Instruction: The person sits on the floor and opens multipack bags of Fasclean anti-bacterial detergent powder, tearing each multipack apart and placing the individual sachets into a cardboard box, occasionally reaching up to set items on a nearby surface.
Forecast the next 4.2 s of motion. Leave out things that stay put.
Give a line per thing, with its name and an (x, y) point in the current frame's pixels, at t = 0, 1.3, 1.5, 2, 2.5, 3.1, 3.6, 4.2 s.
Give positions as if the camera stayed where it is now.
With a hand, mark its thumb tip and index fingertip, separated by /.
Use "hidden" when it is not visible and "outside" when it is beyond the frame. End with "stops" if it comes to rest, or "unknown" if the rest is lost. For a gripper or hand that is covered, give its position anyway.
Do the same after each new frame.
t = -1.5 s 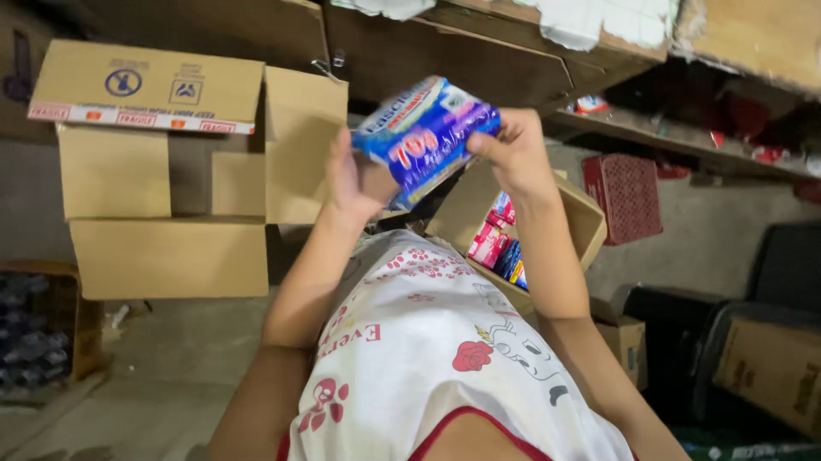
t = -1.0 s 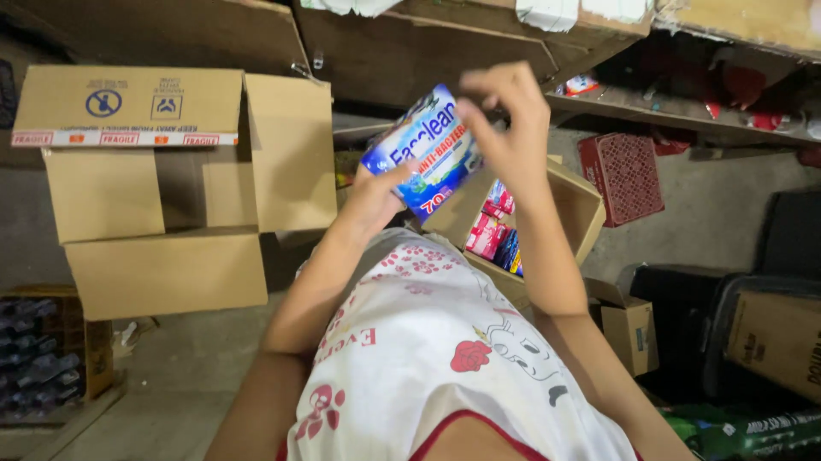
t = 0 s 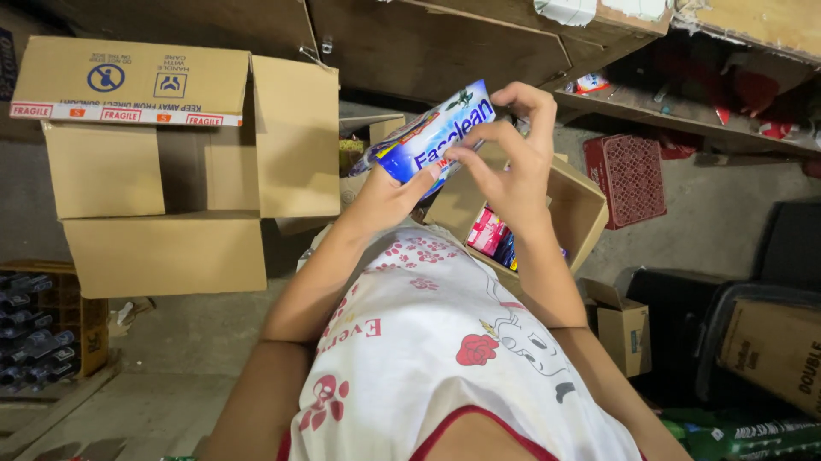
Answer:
blue Fasclean sachet strip: (427, 138) (417, 131) (417, 131) (421, 126) (413, 116) (393, 106) (391, 101) (383, 93)
left hand: (437, 170)/(443, 135) (436, 169)/(443, 143) (434, 167)/(443, 139) (432, 158)/(433, 121) (419, 155)/(417, 104) (411, 143)/(403, 93) (403, 124)/(402, 89) (385, 124)/(382, 77)
right hand: (452, 152)/(470, 143) (458, 134)/(464, 132) (459, 137)/(462, 132) (477, 146)/(485, 134) (471, 121)/(476, 117) (417, 108)/(422, 97) outside outside

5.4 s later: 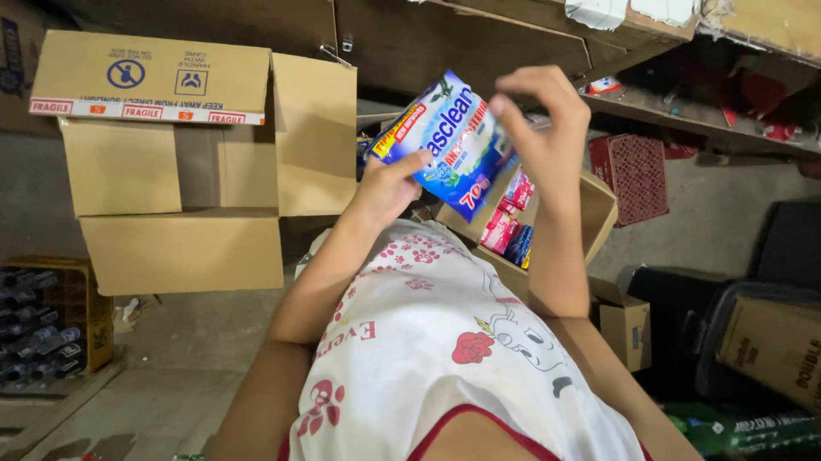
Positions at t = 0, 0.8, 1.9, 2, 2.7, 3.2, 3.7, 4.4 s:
blue Fasclean sachet strip: (449, 143) (446, 151) (416, 127) (417, 127) (426, 135) (431, 139) (430, 142) (419, 130)
left hand: (428, 157)/(432, 124) (433, 167)/(434, 123) (411, 148)/(400, 105) (415, 149)/(408, 110) (423, 157)/(417, 115) (425, 159)/(420, 114) (424, 161)/(422, 116) (410, 152)/(401, 102)
right hand: (495, 103)/(506, 85) (471, 156)/(488, 141) (475, 165)/(483, 153) (465, 156)/(473, 145) (456, 148)/(460, 139) (459, 155)/(469, 148) (465, 145)/(467, 146) (480, 158)/(480, 156)

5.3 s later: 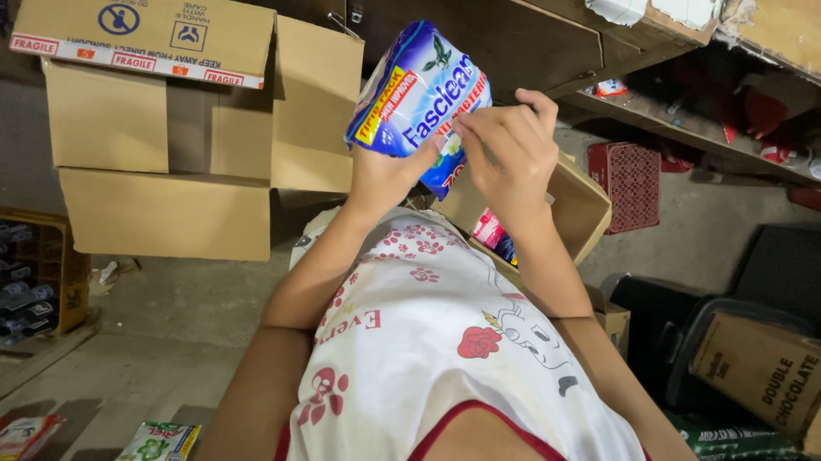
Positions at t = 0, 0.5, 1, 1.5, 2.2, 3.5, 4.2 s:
blue Fasclean sachet strip: (421, 102) (420, 104) (420, 101) (419, 97) (422, 93) (394, 83) (396, 88)
left hand: (439, 135)/(434, 110) (440, 140)/(440, 120) (438, 133)/(432, 106) (441, 135)/(440, 112) (437, 120)/(427, 92) (408, 106)/(387, 70) (409, 111)/(383, 72)
right hand: (459, 123)/(464, 120) (464, 127)/(467, 121) (468, 125)/(487, 127) (459, 120)/(462, 111) (468, 153)/(478, 147) outside outside

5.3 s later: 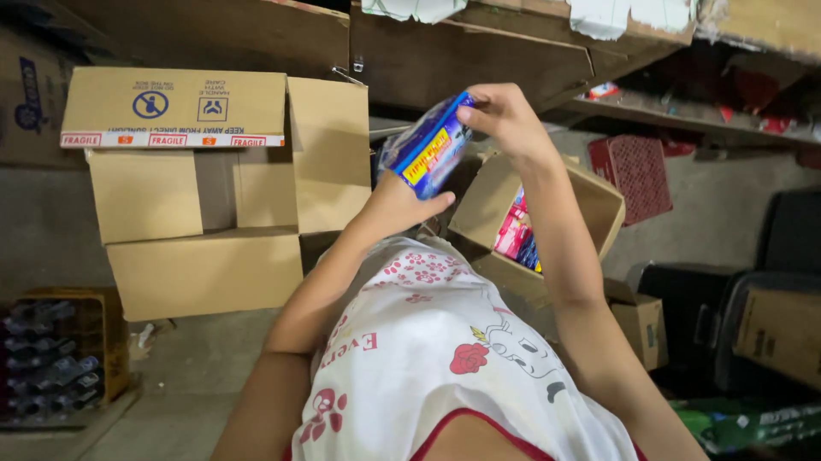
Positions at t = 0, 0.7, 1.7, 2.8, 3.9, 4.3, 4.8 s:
blue Fasclean sachet strip: (427, 145) (524, 205) (501, 208) (658, 235) (659, 215) (599, 218) (560, 231)
left hand: (451, 198)/(441, 149) (438, 187)/(438, 160) (440, 152)/(449, 156) (634, 257)/(626, 203) (496, 225)/(505, 214) (522, 176)/(558, 187) (522, 188)/(531, 196)
right hand: (456, 116)/(457, 117) (656, 204)/(615, 182) (606, 232)/(604, 227) (741, 238)/(712, 229) (753, 268)/(725, 213) (650, 255)/(624, 216) (591, 255)/(577, 228)

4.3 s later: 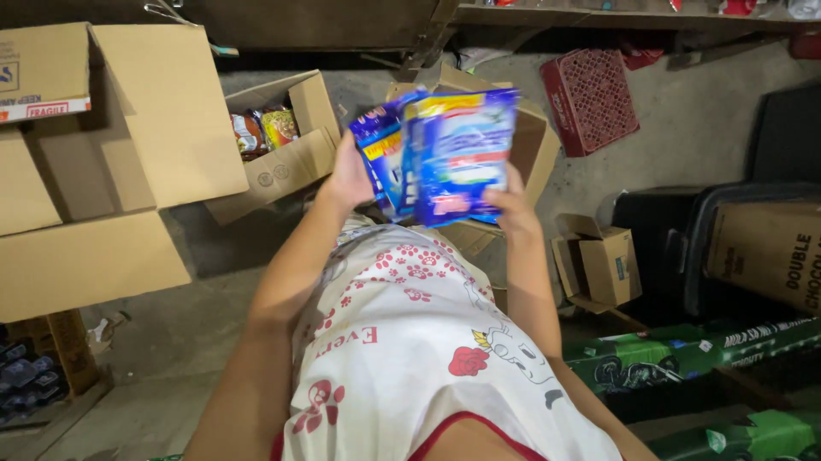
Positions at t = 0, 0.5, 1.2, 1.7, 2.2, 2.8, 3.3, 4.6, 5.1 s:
blue Fasclean sachet strip: (449, 156) (425, 175) (441, 148) (435, 147) (439, 152) (419, 167) (467, 119) (477, 98) (465, 109)
left hand: (359, 118)/(404, 126) (374, 133)/(399, 140) (373, 128)/(404, 128) (439, 168)/(434, 138) (363, 138)/(398, 164) (376, 172)/(402, 186) (440, 150)/(438, 127) (459, 143)/(459, 116) (415, 148)/(433, 157)
right hand: (496, 193)/(481, 150) (454, 199)/(450, 171) (481, 179)/(483, 142) (482, 172)/(450, 146) (498, 178)/(463, 160) (421, 198)/(444, 180) (458, 175)/(450, 173) (489, 150)/(469, 143) (480, 150)/(459, 145)

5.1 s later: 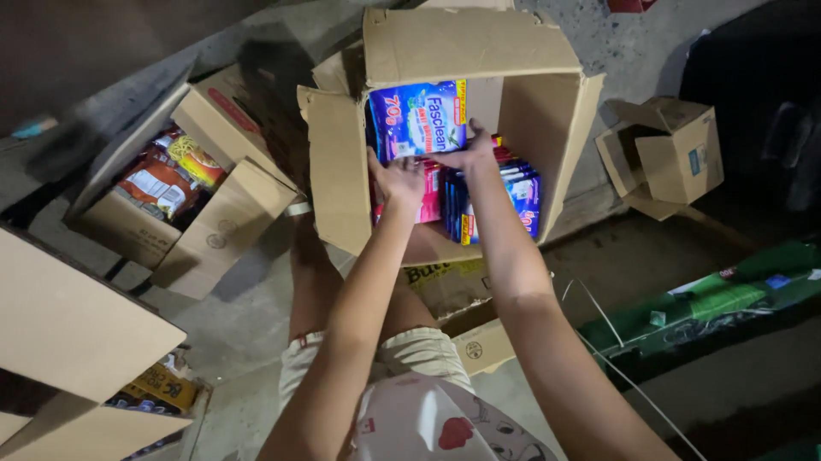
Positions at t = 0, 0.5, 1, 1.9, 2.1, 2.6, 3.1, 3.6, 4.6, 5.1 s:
blue Fasclean sachet strip: (418, 120) (411, 130) (454, 144) (454, 144) (454, 144) (454, 144) (454, 144) (454, 144) hidden hidden
blue Fasclean sachet strip: (503, 205) (503, 205) (498, 222) (525, 296) (602, 365) outside outside outside outside outside
left hand: (369, 147)/(401, 144) (359, 151)/(369, 127) (428, 191)/(424, 187) (520, 285)/(525, 235) (516, 368)/(552, 292) outside outside outside outside outside
right hand: (467, 121)/(435, 116) (458, 128)/(442, 122) (476, 250)/(472, 193) (554, 301)/(559, 281) (651, 355)/(670, 334) outside outside outside outside outside

